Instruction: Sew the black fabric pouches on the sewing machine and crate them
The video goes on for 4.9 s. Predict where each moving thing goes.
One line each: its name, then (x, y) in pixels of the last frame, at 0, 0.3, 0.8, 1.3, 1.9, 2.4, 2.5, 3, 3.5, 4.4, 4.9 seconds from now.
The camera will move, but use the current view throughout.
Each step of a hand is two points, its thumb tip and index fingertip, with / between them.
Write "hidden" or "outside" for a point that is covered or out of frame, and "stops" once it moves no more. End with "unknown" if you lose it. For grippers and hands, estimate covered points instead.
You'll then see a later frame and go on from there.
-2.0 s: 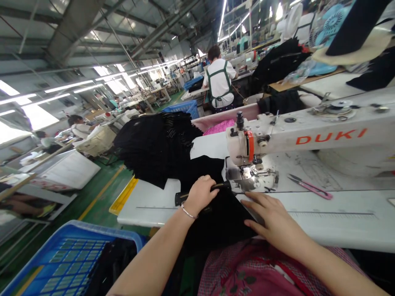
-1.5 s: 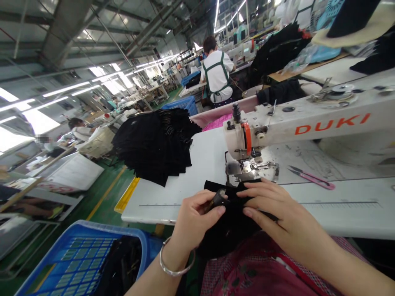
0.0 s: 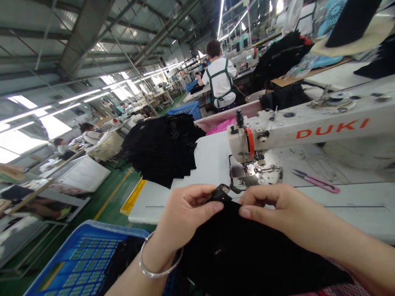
black fabric pouch: (238, 243) (234, 222) (235, 221) (233, 222) (237, 223) (222, 237) (215, 235) (226, 189) stops
left hand: (224, 205)/(224, 193) (229, 202)/(228, 196) (227, 202)/(225, 198) (223, 200)/(219, 190) (228, 202)/(227, 194) (227, 201)/(227, 182) (227, 196)/(228, 182) (240, 163)/(239, 162) (243, 177)/(249, 171) stops
right hand: (242, 210)/(246, 219) (245, 206)/(249, 211) (246, 202)/(249, 201) (241, 206)/(238, 204) (240, 206)/(244, 211) (240, 224)/(224, 226) (241, 220)/(223, 216) (252, 180)/(248, 183) (254, 186)/(249, 186) (260, 188)/(250, 188) (260, 188)/(250, 189)

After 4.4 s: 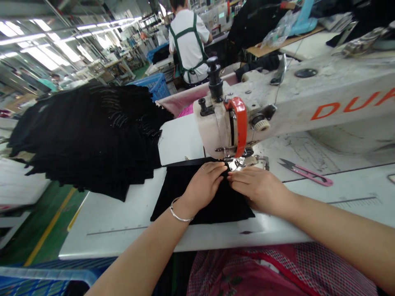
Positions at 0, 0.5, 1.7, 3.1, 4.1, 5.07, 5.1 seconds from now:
black fabric pouch: (199, 192) (200, 190) (197, 187) (196, 186) (197, 178) (195, 176) (195, 176)
left hand: (222, 176)/(230, 168) (223, 175)/(231, 168) (212, 192)/(218, 181) (234, 213)/(241, 203) (233, 206)/(242, 203) (231, 205)/(241, 204) (231, 204)/(240, 203)
right hand: (242, 189)/(231, 189) (243, 188)/(230, 190) (247, 224)/(239, 211) (253, 229)/(243, 227) (252, 219)/(243, 218) (254, 213)/(245, 210) (254, 212)/(246, 210)

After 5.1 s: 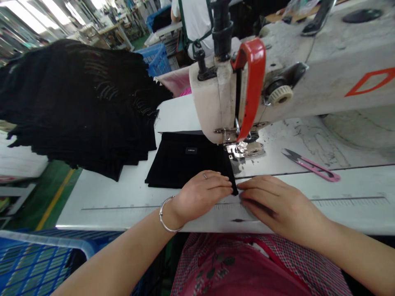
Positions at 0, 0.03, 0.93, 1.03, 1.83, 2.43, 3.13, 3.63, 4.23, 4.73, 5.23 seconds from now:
black fabric pouch: (190, 162) (190, 162) (190, 160) (189, 159) (182, 137) (182, 134) (178, 159) (204, 223) (217, 215) (214, 215) (217, 209)
left hand: (226, 194)/(236, 194) (225, 193)/(236, 193) (226, 194)/(235, 191) (225, 191)/(234, 188) (221, 157)/(226, 156) (217, 152)/(224, 150) (216, 162)/(225, 160) (218, 193)/(223, 178) (213, 168)/(228, 158) (220, 177)/(235, 172) (213, 166)/(225, 166)
right hand: (249, 204)/(240, 200) (249, 204)/(241, 200) (245, 203)/(235, 195) (243, 204)/(232, 191) (235, 173)/(229, 159) (237, 169)/(232, 161) (244, 163)/(240, 161) (247, 158)/(245, 157) (240, 176)/(228, 172) (247, 185)/(237, 188) (241, 179)/(229, 173)

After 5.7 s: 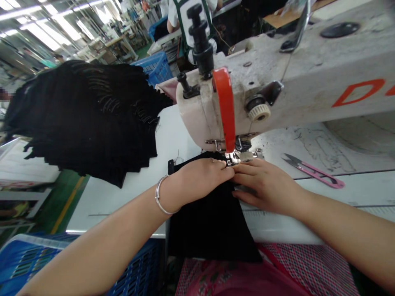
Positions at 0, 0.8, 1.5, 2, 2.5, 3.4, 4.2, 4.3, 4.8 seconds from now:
black fabric pouch: (209, 210) (204, 202) (205, 202) (205, 203) (206, 202) (201, 183) (195, 155) (194, 152) (188, 138)
left hand: (223, 178)/(228, 179) (221, 248)/(238, 233) (238, 264)/(251, 259) (235, 268)/(248, 261) (236, 256)/(244, 259) (230, 239)/(240, 235) (222, 186)/(231, 185) (221, 181)/(230, 180) (216, 159)/(223, 159)
right hand: (234, 194)/(230, 184) (265, 271)/(253, 262) (248, 268)/(252, 284) (250, 274)/(252, 290) (263, 272)/(257, 267) (247, 240)/(243, 239) (238, 194)/(235, 191) (237, 188)/(235, 186) (237, 174)/(231, 166)

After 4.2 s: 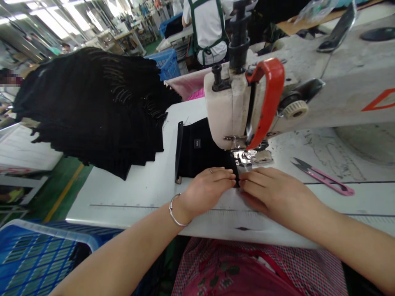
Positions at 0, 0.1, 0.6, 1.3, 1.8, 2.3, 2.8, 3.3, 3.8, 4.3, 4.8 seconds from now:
black fabric pouch: (204, 152) (203, 149) (197, 135) (196, 134) (208, 209) (208, 206) (204, 189) (198, 180) (197, 161) (197, 147) (197, 157)
left hand: (230, 186)/(239, 185) (228, 180)/(238, 179) (224, 158)/(231, 158) (222, 156)/(228, 154) (225, 188)/(224, 181) (224, 179)/(236, 167) (249, 237)/(250, 205) (238, 211)/(241, 192) (231, 182)/(236, 170) (223, 174)/(229, 169) (232, 174)/(235, 173)
right hand: (246, 195)/(242, 191) (245, 189)/(242, 186) (245, 174)/(238, 166) (249, 171)/(243, 167) (255, 165)/(253, 161) (249, 178)/(238, 173) (260, 199)/(249, 208) (253, 186)/(239, 187) (252, 180)/(233, 168) (254, 160)/(261, 165) (245, 176)/(241, 176)

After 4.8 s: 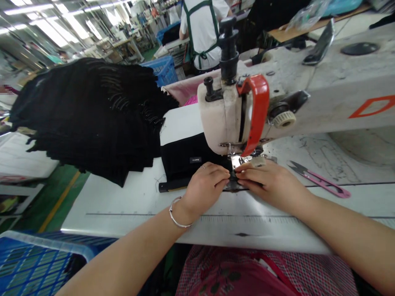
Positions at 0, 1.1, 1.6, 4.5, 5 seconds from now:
black fabric pouch: (194, 162) (191, 153) (191, 153) outside outside
left hand: (229, 179)/(232, 178) (227, 166)/(229, 165) (227, 167)/(230, 166) outside (190, 246)/(195, 250)
right hand: (242, 180)/(238, 181) (242, 169)/(238, 168) (243, 169)/(238, 169) unknown

